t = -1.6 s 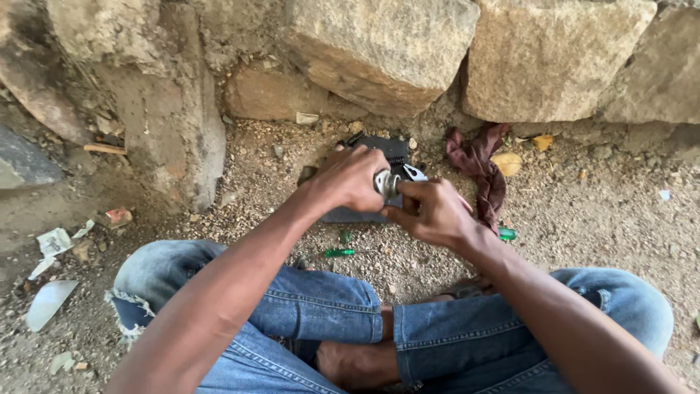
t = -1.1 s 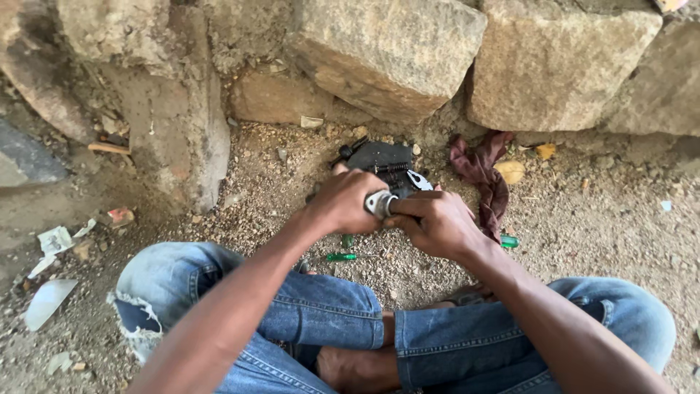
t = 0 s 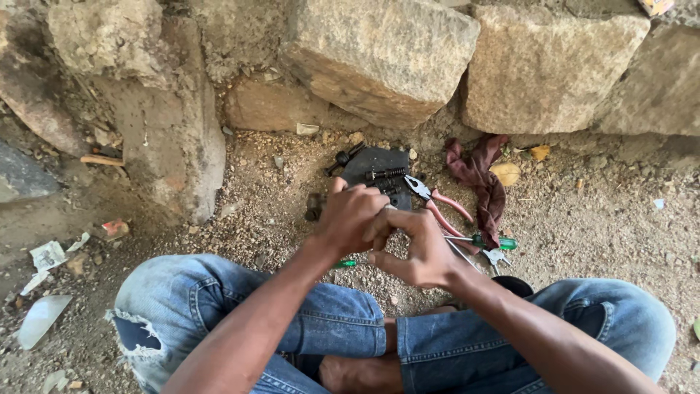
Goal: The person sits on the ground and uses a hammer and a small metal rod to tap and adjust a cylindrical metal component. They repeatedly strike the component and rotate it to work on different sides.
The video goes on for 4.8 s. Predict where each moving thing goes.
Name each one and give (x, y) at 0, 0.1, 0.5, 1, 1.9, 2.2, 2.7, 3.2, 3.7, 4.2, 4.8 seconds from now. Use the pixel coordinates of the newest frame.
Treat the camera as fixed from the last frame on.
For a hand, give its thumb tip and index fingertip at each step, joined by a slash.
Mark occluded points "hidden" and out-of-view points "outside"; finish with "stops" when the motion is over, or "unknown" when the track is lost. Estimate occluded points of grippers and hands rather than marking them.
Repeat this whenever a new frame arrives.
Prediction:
flanged metal cylinder housing: (354, 212) (360, 217) (356, 221) (358, 219) (355, 223) (356, 221) (350, 217) (355, 229) (345, 259) (350, 237) (350, 202)
left hand: (384, 224)/(374, 224) (381, 233)/(375, 231) (371, 241)/(369, 238) (373, 238)/(376, 230) (355, 247)/(365, 240) (363, 238)/(367, 238) (364, 231)/(364, 232) (368, 244)/(367, 244) (339, 281)/(347, 273) (344, 259)/(349, 258) (384, 203)/(380, 195)
right hand: (382, 257)/(376, 247) (391, 255)/(372, 250) (399, 243)/(383, 241) (387, 257)/(375, 211) (390, 288)/(409, 286) (382, 298)/(387, 289) (394, 279)/(376, 273) (402, 284)/(403, 283) (390, 284)/(391, 300) (385, 299)/(386, 291) (415, 201)/(410, 208)

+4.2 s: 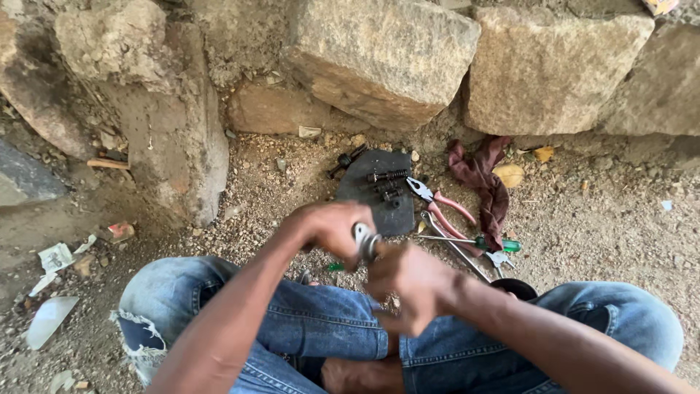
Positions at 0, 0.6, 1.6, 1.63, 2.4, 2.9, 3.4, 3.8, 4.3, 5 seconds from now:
flanged metal cylinder housing: (352, 239) (353, 204) (351, 217) (348, 206) (341, 198) (340, 206) (338, 212) (344, 244) (353, 224) (356, 206)
left hand: (347, 261)/(352, 260) (387, 205)/(383, 197) (366, 226)/(366, 218) (369, 218)/(369, 208) (375, 200)/(374, 178) (372, 210)/(373, 191) (372, 213)/(366, 212) (354, 236)/(354, 230) (366, 239)/(372, 243) (387, 216)/(375, 214)
right hand: (388, 301)/(389, 293) (418, 204)/(412, 210) (384, 289)/(389, 279) (390, 273)/(391, 270) (412, 229)/(408, 246) (380, 262)/(383, 272) (385, 266)/(383, 266) (391, 278)/(397, 275) (397, 279)/(402, 274) (400, 202)/(403, 178)

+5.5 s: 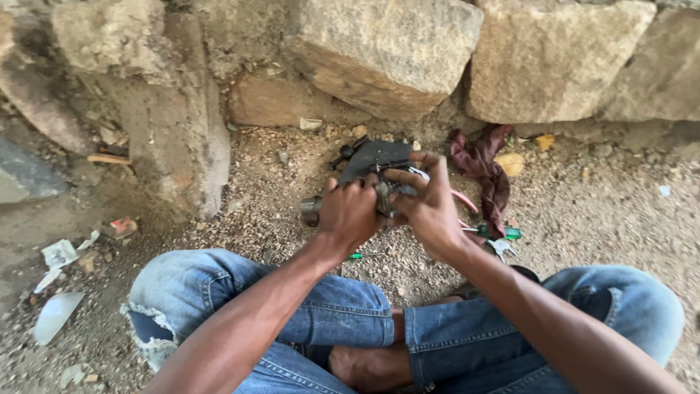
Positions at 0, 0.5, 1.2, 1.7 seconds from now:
flanged metal cylinder housing: (352, 204) (352, 211) (348, 191) (363, 188)
left hand: (386, 205)/(374, 194) (395, 218)/(381, 212) (358, 200)/(355, 202) (383, 204)/(388, 193)
right hand: (395, 198)/(414, 156) (389, 203)/(398, 154) (457, 147)/(463, 127) (415, 212)/(403, 194)

